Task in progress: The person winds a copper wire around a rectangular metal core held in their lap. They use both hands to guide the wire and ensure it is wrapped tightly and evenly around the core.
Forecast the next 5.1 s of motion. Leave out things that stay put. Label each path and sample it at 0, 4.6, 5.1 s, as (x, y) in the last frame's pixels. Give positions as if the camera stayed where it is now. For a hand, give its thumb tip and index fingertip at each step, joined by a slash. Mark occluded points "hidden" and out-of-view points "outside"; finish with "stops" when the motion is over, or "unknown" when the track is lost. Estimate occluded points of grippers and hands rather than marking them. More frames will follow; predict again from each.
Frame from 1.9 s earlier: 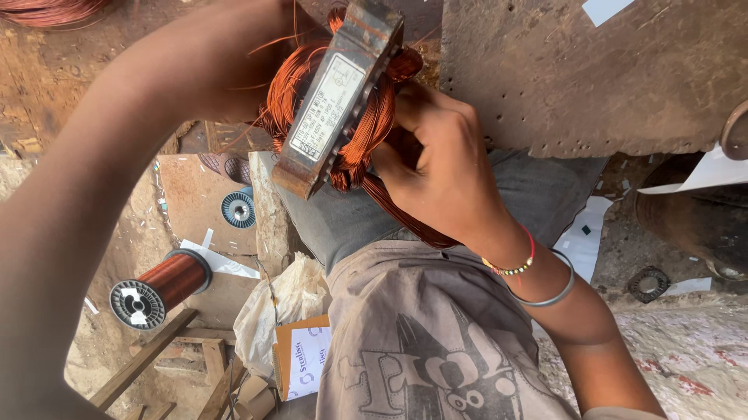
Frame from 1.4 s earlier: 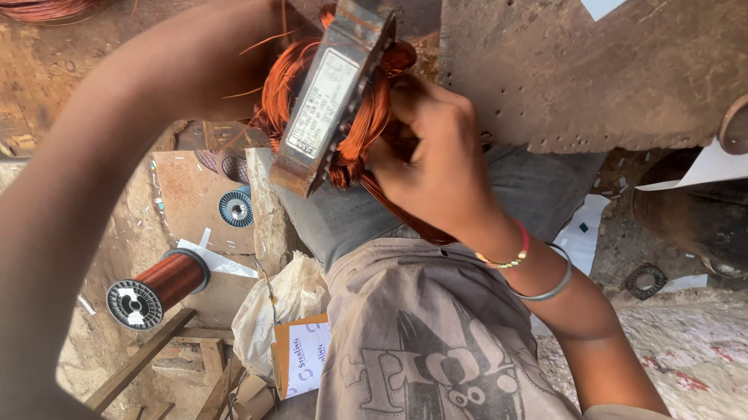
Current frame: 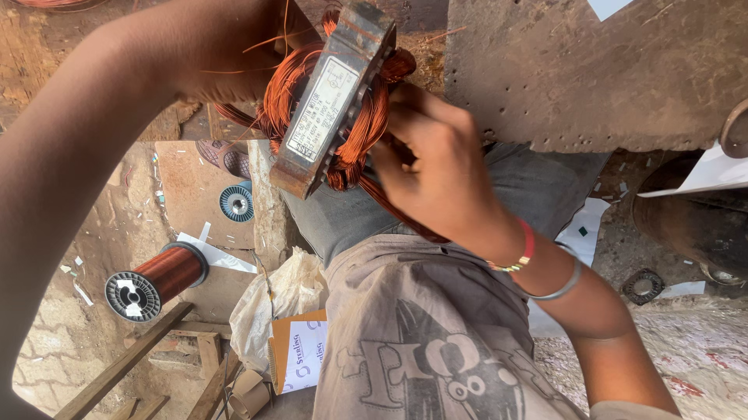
metal stator core with copper windings: (333, 100) (335, 70) (334, 74)
left hand: (310, 87)/(318, 62) (280, 15)/(291, 0) (279, 40)/(309, 28)
right hand: (379, 139)/(372, 127) (379, 141)/(360, 118) (373, 147)/(361, 129)

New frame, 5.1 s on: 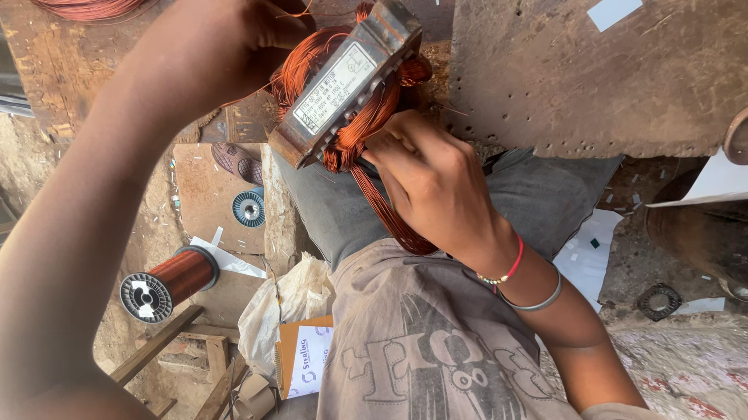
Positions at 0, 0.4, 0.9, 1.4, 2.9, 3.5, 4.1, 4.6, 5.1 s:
metal stator core with copper windings: (345, 84) (350, 90) (350, 83) (347, 100) (347, 100) (348, 100) (351, 101) (352, 101) (365, 102)
small white insulation paper piece: (614, 12) (614, 12) (614, 12) (614, 12) (444, 254) hidden hidden hidden hidden
left hand: (294, 51)/(322, 41) (308, 66)/(325, 38) (311, 41)/(323, 19) (210, 135)/(193, 136) (408, 263)/(422, 256) (280, 171)/(260, 61) (247, 161)/(291, 69) (242, 161)/(286, 67) (355, 89)/(325, 19)
right hand: (381, 154)/(370, 136) (389, 159)/(375, 139) (407, 160)/(387, 130) (523, 139)/(578, 64) (440, 255)/(446, 237) (389, 149)/(389, 147) (375, 154)/(370, 145) (380, 143)/(372, 137) (390, 143)/(380, 139)

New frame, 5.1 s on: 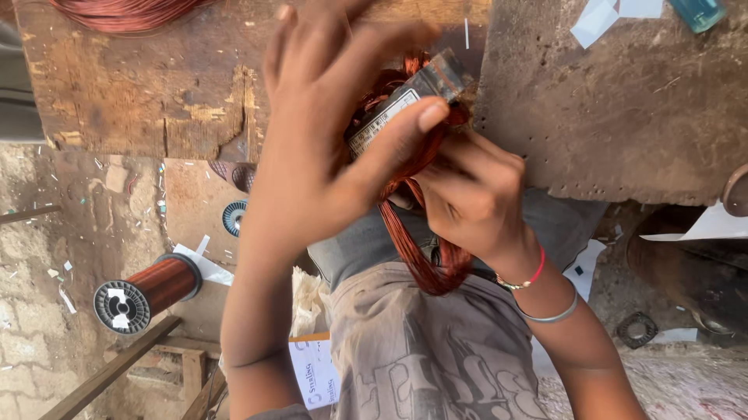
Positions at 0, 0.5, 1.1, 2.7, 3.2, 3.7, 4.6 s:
metal stator core with copper windings: (395, 119) (395, 96) (397, 97) hidden (376, 77) (379, 91) (378, 107)
loose copper wire coil loop: (421, 251) (421, 251) (421, 251) (473, 207) (488, 206) (510, 190) (535, 185)
left hand: (421, 112)/(393, 44) (422, 94)/(412, 43) (423, 82)/(415, 43) unknown
right hand: (419, 160)/(411, 156) (417, 143)/(414, 134) (419, 168)/(394, 153) (545, 231)/(535, 245) (577, 260)/(538, 251) (619, 234)/(578, 238) (656, 210)/(613, 214)

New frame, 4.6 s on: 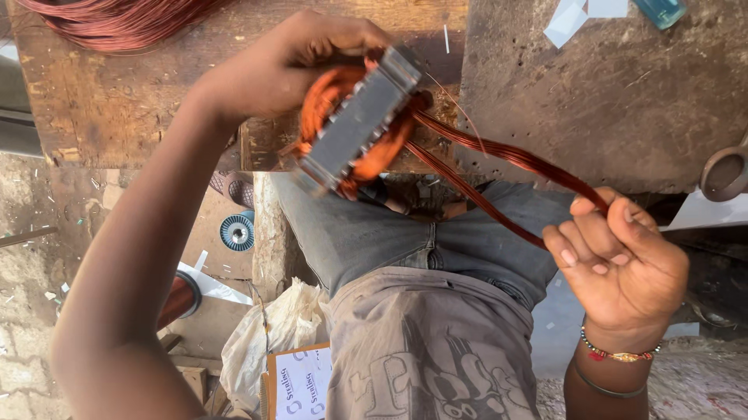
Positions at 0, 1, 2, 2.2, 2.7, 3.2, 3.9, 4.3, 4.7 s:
metal stator core with copper windings: (360, 120) (357, 126) (357, 126) (361, 126) (371, 130) (365, 133) stops
loose copper wire coil loop: (514, 187) (518, 201) (507, 129) (484, 134) (544, 134) (460, 137) (486, 113) (480, 107) (480, 108)
left hand: (370, 93)/(399, 64) (502, 260)/(500, 220) (387, 241)/(327, 220) (349, 212)/(315, 151) (370, 131)/(371, 121) (370, 121)/(375, 108) (356, 140)/(373, 136) (351, 141)/(371, 138) (346, 138)/(365, 132)
right hand: (629, 205)/(589, 210) (540, 277)/(541, 261) (454, 118)/(450, 107) (446, 109)/(439, 108) (440, 105)/(428, 94) (466, 101)/(461, 97) (430, 166)/(413, 151) (434, 160)/(410, 148) (434, 156)/(414, 147)

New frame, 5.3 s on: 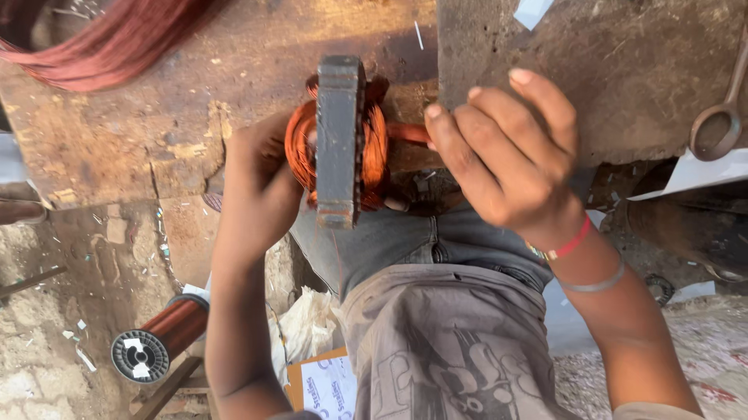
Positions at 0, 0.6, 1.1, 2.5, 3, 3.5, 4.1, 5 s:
loose copper wire coil loop: (421, 134) (445, 106) (449, 132) (444, 107) (448, 105) (446, 100) stops
left hand: (319, 139)/(335, 116) (324, 171)/(327, 153) (313, 141)/(299, 158) (327, 129)/(325, 118) (315, 141)/(315, 138) (328, 144)/(331, 123) (335, 150)/(334, 116) (332, 141)/(325, 109)
right hand: (422, 123)/(420, 103) (419, 152)/(391, 146) (422, 145)/(402, 136) (406, 146)/(417, 146) (413, 138)/(419, 147) (397, 135)/(423, 154) (395, 137)/(387, 121) (403, 133)/(418, 145)

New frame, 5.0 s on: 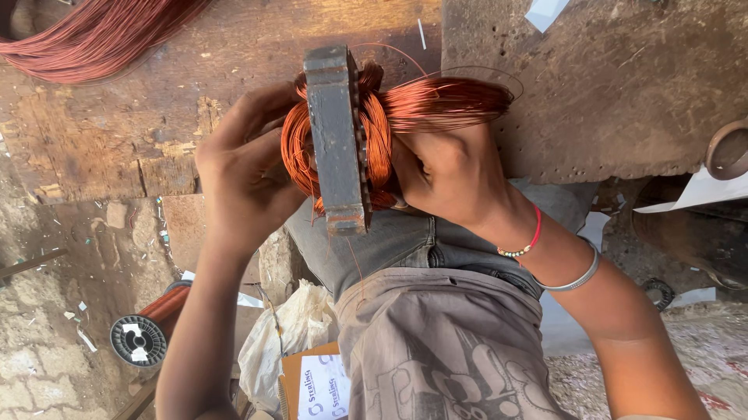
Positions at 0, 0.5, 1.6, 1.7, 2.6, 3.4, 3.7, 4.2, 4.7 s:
loose copper wire coil loop: (448, 105) (451, 102) (453, 94) (452, 95) (449, 94) (445, 77) (441, 80) (448, 84) (438, 93)
left hand: (329, 148)/(321, 115) (321, 154)/(324, 117) (311, 158)/(321, 116) (314, 155)/(320, 118) (323, 158)/(325, 126) (303, 144)/(279, 134) (311, 134)/(271, 115) (328, 143)/(300, 108) (310, 126)/(255, 110)
right hand: (404, 141)/(419, 154) (402, 150)/(414, 149) (398, 155)/(423, 151) (395, 158)/(412, 146) (386, 155)/(414, 151) (385, 148)/(402, 143) (388, 142)/(422, 147) (383, 148)/(401, 145) (392, 150)/(429, 161)

